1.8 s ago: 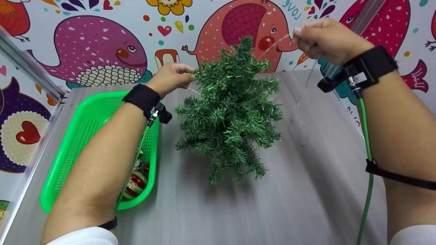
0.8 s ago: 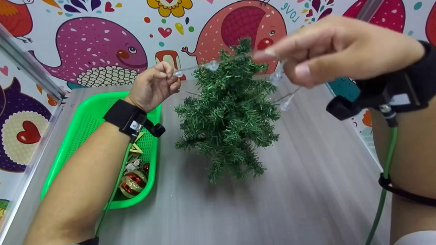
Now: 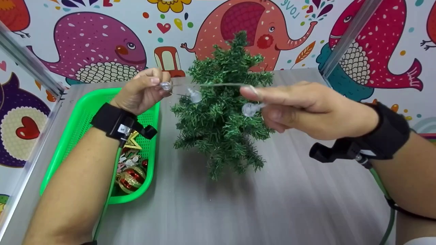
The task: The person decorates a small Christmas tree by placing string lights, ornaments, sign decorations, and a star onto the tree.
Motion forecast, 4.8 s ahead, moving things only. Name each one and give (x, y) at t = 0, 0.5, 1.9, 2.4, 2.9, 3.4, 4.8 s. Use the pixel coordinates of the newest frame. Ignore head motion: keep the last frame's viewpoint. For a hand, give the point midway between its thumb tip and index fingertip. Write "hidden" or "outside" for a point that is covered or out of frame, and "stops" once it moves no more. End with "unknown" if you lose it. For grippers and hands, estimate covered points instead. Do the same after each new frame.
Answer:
clear string lights: (221, 85) (214, 166) (272, 109) (278, 108) (291, 119) (293, 116) (294, 90)
left hand: (158, 90) (162, 106) (176, 103) (262, 138) (284, 122) (270, 128) (274, 98)
right hand: (262, 114) (255, 187) (291, 112) (291, 114) (291, 125) (312, 94) (298, 35)

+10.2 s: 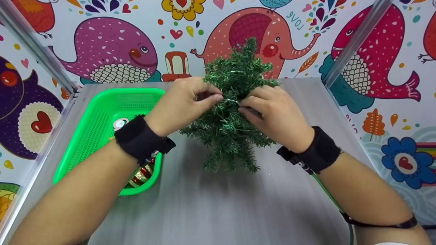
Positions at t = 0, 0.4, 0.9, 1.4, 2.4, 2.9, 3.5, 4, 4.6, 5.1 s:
red and gold striped ball: (140, 175) (140, 175) (140, 175) (140, 175) (138, 176) (139, 174) (143, 153) (230, 186) (254, 182) (254, 180)
left hand: (221, 102) (202, 105) (207, 183) (176, 157) (149, 170) (148, 174) (152, 158) (232, 198) (259, 198) (241, 180)
right hand: (239, 112) (251, 116) (250, 182) (249, 184) (251, 185) (250, 185) (249, 186) (251, 179) (250, 178) (252, 175)

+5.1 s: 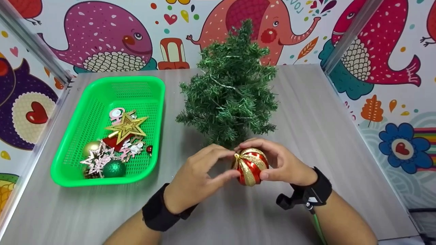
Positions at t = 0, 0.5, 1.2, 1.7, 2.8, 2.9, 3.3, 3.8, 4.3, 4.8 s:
red and gold striped ball: (250, 167) (245, 171) (218, 182) (231, 180) (229, 147) (229, 145) (228, 144) (230, 155) (238, 150) (238, 150)
left hand: (237, 167) (225, 163) (234, 172) (235, 164) (221, 116) (221, 113) (224, 109) (223, 118) (215, 126) (163, 105)
right hand: (248, 163) (243, 172) (230, 177) (238, 167) (236, 120) (236, 116) (240, 117) (231, 124) (237, 128) (245, 132)

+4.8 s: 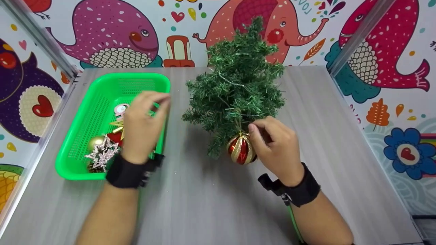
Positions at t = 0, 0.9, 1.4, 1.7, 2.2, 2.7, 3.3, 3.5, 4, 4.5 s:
pink glitter star ornament: (103, 154) (103, 154) (103, 154) (107, 159) (110, 154) (149, 127) (232, 142) (236, 143) (246, 164) (252, 173)
left hand: (169, 102) (100, 133) (101, 142) (110, 147) (109, 145) (140, 122) (215, 138) (220, 141) (234, 157) (245, 169)
right hand: (250, 131) (249, 133) (248, 133) (249, 133) (248, 133) (245, 136) (239, 140) (242, 141) (257, 143) (240, 160)

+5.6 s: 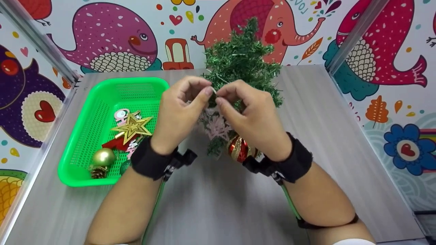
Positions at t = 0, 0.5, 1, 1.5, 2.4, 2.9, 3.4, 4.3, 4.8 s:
small red ball ornament: (155, 149) (155, 149) (155, 149) (155, 149) (155, 149) (155, 149) (151, 144) (144, 134) (172, 136)
left hand: (212, 93) (216, 86) (217, 94) (200, 112) (153, 123) (157, 149) (153, 153) (149, 141) (189, 143)
right hand: (217, 103) (229, 89) (227, 97) (255, 106) (286, 112) (286, 111) (285, 112) (283, 114) (286, 119)

